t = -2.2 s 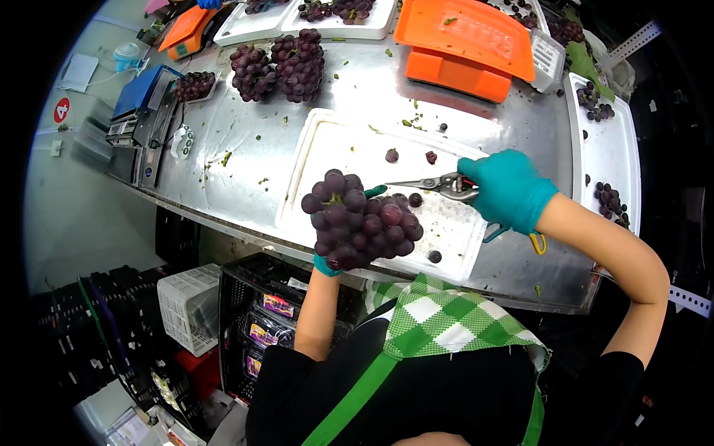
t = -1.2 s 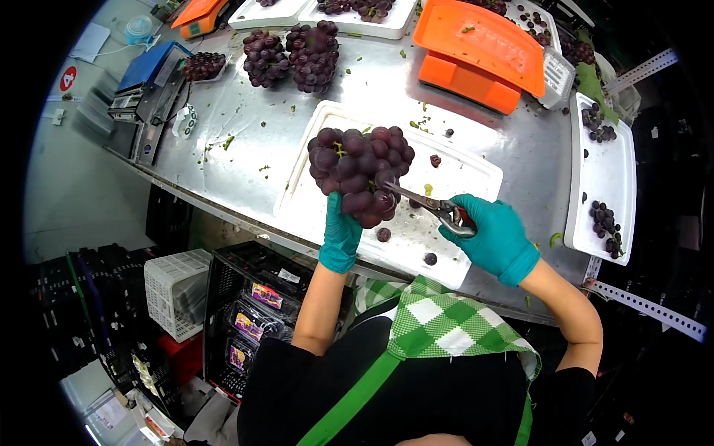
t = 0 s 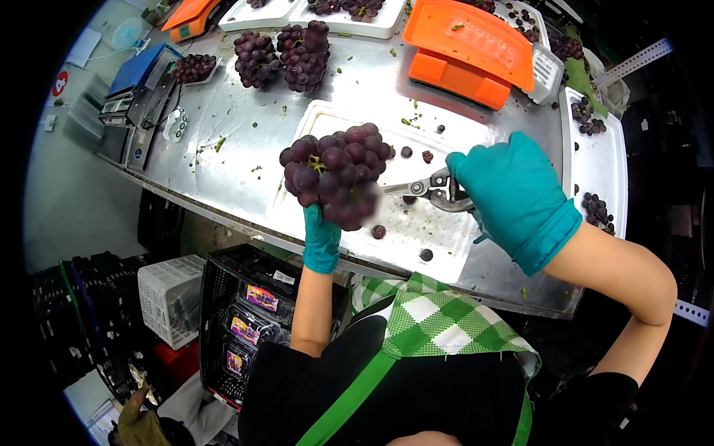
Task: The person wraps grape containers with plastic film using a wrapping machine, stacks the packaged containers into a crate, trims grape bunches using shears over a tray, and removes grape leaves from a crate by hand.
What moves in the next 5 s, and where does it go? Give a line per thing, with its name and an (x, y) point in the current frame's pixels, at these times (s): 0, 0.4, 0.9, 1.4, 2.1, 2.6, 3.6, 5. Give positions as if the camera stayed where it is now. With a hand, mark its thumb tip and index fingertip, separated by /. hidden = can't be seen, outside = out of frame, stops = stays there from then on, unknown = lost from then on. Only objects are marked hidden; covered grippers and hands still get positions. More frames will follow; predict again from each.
large purple grape bunch: (337, 174) (339, 175) (342, 176) (346, 172) (326, 162) (327, 164) (331, 169) (361, 175)
red-handled pruning shears: (435, 187) (430, 211) (431, 206) (429, 198) (400, 197) (399, 211) (397, 220) (417, 179)
right hand: (475, 185)/(465, 173) (462, 225)/(474, 215) (449, 230)/(473, 212) (444, 224)/(462, 197) (405, 222)/(419, 196) (384, 236)/(412, 218) (387, 241)/(409, 230) (475, 163)/(462, 129)

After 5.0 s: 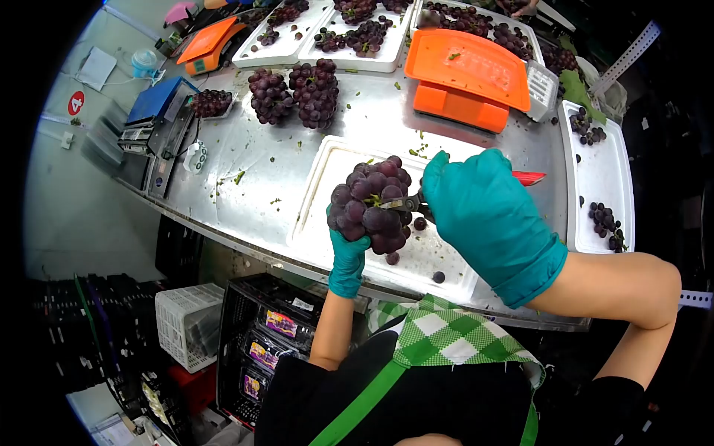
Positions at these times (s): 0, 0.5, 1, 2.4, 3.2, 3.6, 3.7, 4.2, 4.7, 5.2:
large purple grape bunch: (371, 204) (371, 210) (345, 214) (474, 225) (428, 212) (444, 205) (452, 200) (503, 218) (493, 207) (423, 210)
red-handled pruning shears: (415, 203) (447, 186) (463, 214) (453, 232) stops
left hand: (370, 237)/(344, 200) (360, 236)/(356, 200) (333, 217)/(347, 200) (427, 229)/(418, 194) (363, 217)/(389, 191) (401, 226)/(395, 184) (420, 222)/(401, 180) (483, 197)/(476, 149) (456, 223)/(417, 161) (350, 228)/(376, 185)
right hand: (465, 185)/(450, 157) (487, 174)/(488, 174) (454, 231)/(469, 204) (490, 186)/(444, 177) (472, 198)/(450, 184) (504, 192)/(462, 171) (502, 182)/(463, 166) (494, 182)/(464, 170) (509, 176)/(483, 161) (461, 185)/(439, 161)

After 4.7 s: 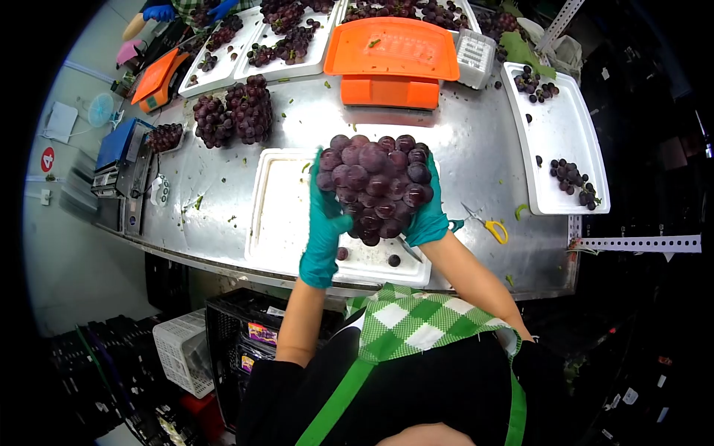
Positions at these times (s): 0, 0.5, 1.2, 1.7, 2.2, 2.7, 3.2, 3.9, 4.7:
large purple grape bunch: (375, 185) (315, 199) (232, 206) (206, 174) (219, 158) (219, 162) (235, 158) stops
left hand: (366, 208)/(324, 156) (273, 232)/(297, 187) (213, 230)/(224, 197) (188, 187)/(200, 165) (200, 167)/(214, 152) (214, 173)/(218, 172) (331, 220)/(313, 199) (397, 237)/(396, 213) (554, 369)/(585, 367)
right hand: (424, 149)/(390, 140) (357, 170)/(343, 151) (282, 216)/(283, 175) (357, 191)/(358, 174) (348, 198)/(348, 187) (365, 207)/(368, 189) (397, 244)/(418, 198) (582, 340)/(609, 336) (574, 395)/(584, 399)

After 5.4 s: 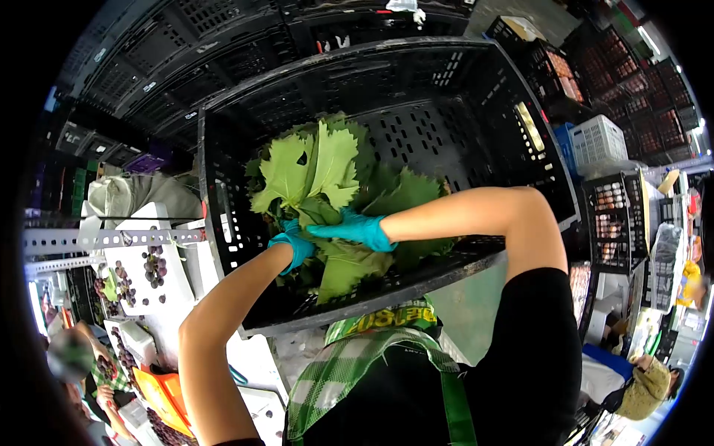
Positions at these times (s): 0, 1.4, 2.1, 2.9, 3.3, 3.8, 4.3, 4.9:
bundle of green grape leaves: (335, 201) (230, 185) (177, 215) (96, 398) (69, 327) (107, 296) (100, 300) (105, 290)
left hand: (300, 263)/(303, 245) (190, 123)/(200, 105) (110, 211)/(132, 170) (97, 373)/(91, 370) (74, 341)/(69, 337) (108, 296)/(102, 294) (112, 284)/(105, 282) (114, 292)/(114, 289)
right hand: (316, 231)/(338, 211) (408, 78)/(407, 67) (294, 70)/(262, 88) (77, 365)/(78, 354) (72, 307)/(73, 304) (109, 284)/(108, 278) (113, 302)/(96, 293) (114, 274)/(116, 269)

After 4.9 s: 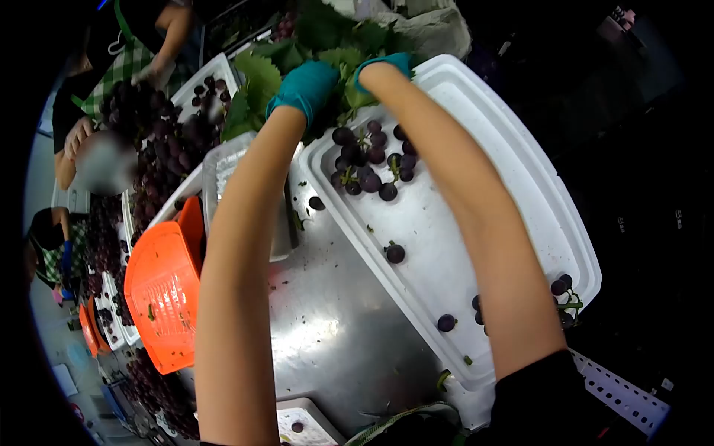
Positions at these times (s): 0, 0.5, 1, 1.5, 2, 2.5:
bundle of green grape leaves: (318, 61) (322, 61) (323, 83) stops
large black plastic crate: (563, 428) (563, 428) (563, 428) (572, 397) (575, 413) outside
left hand: (320, 88)/(324, 82) (261, 148)/(288, 87) outside outside outside outside
right hand: (368, 82)/(374, 80) (390, 59)/(400, 54) outside outside outside unknown

